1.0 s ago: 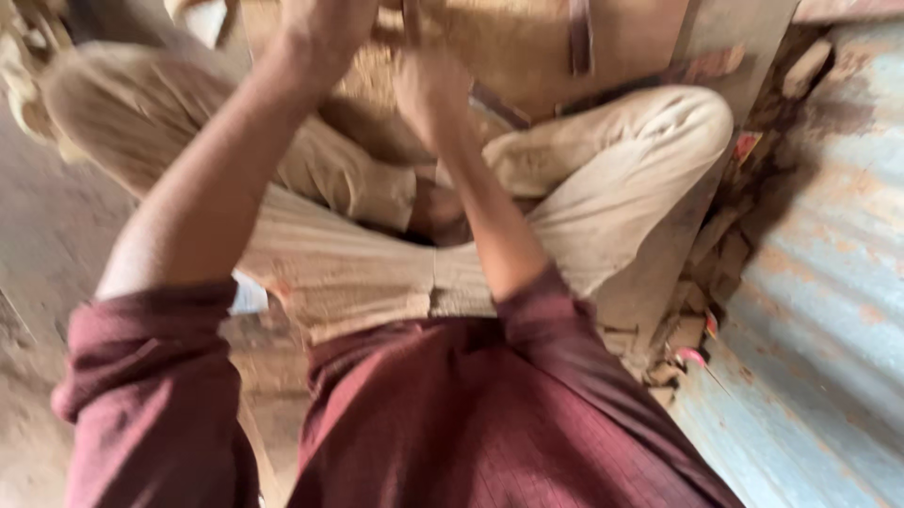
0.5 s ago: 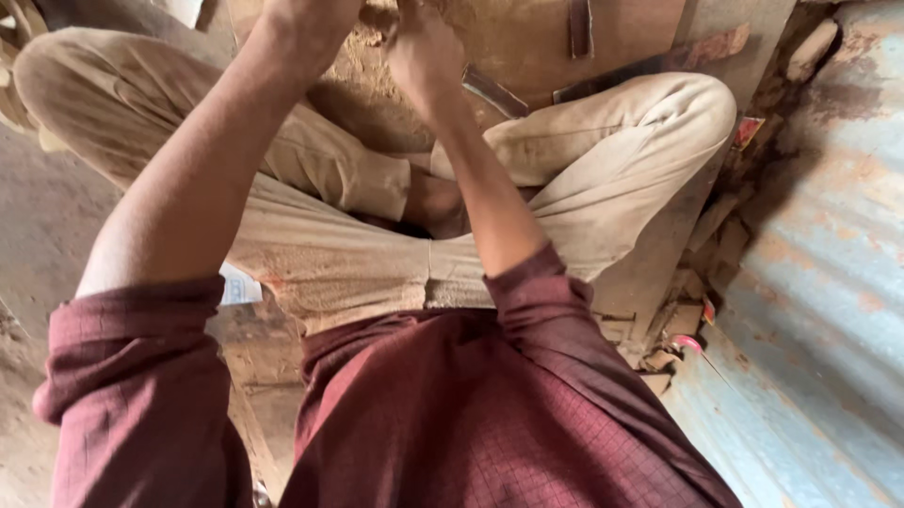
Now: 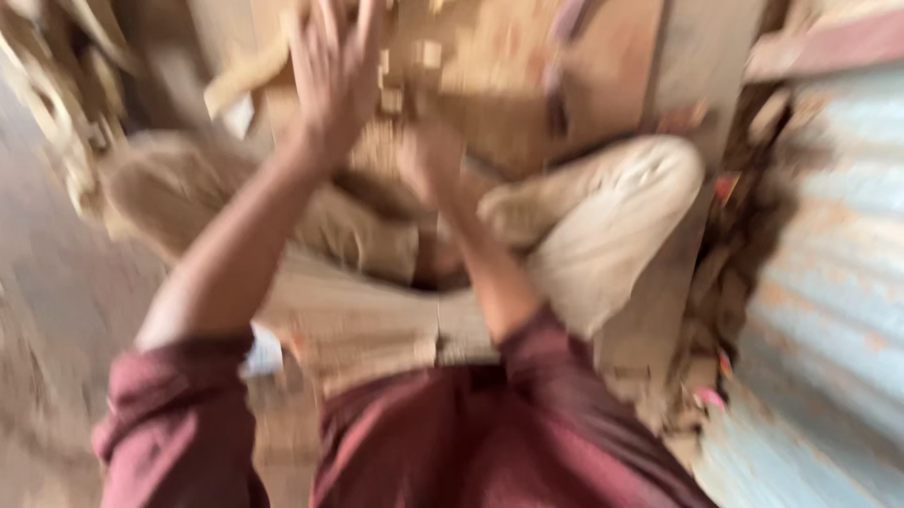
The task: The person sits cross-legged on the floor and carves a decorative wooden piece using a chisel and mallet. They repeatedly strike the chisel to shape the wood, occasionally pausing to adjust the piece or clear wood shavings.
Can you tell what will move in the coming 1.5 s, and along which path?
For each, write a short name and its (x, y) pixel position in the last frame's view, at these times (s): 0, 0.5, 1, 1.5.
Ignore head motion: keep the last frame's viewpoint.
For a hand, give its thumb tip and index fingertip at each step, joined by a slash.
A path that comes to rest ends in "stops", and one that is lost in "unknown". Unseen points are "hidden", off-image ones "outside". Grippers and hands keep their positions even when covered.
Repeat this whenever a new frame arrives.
carved wooden leaf ornament: (379, 25) (393, 35) (390, 27) (396, 35)
left hand: (344, 48)/outside (345, 44)/outside (350, 44)/outside (361, 40)/outside

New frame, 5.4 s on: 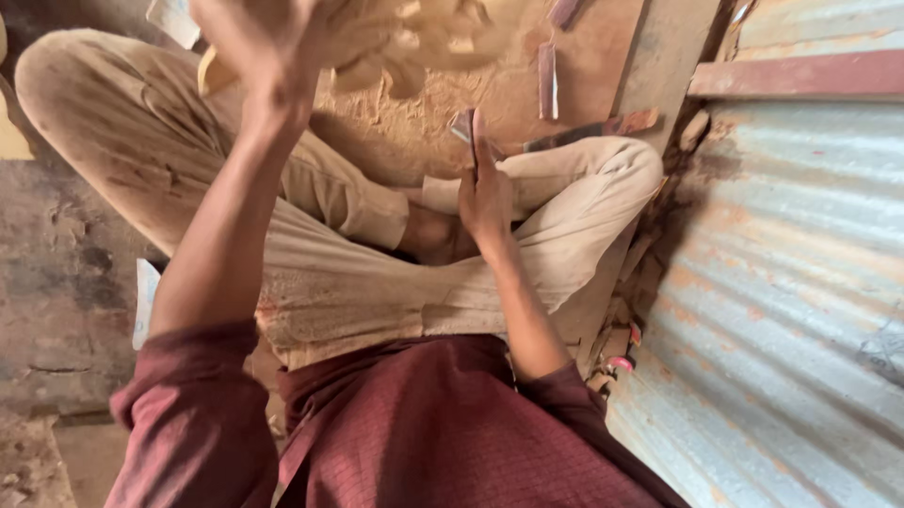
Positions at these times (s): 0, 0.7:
right hand: (468, 161)/(483, 110) (515, 177)/(512, 145)

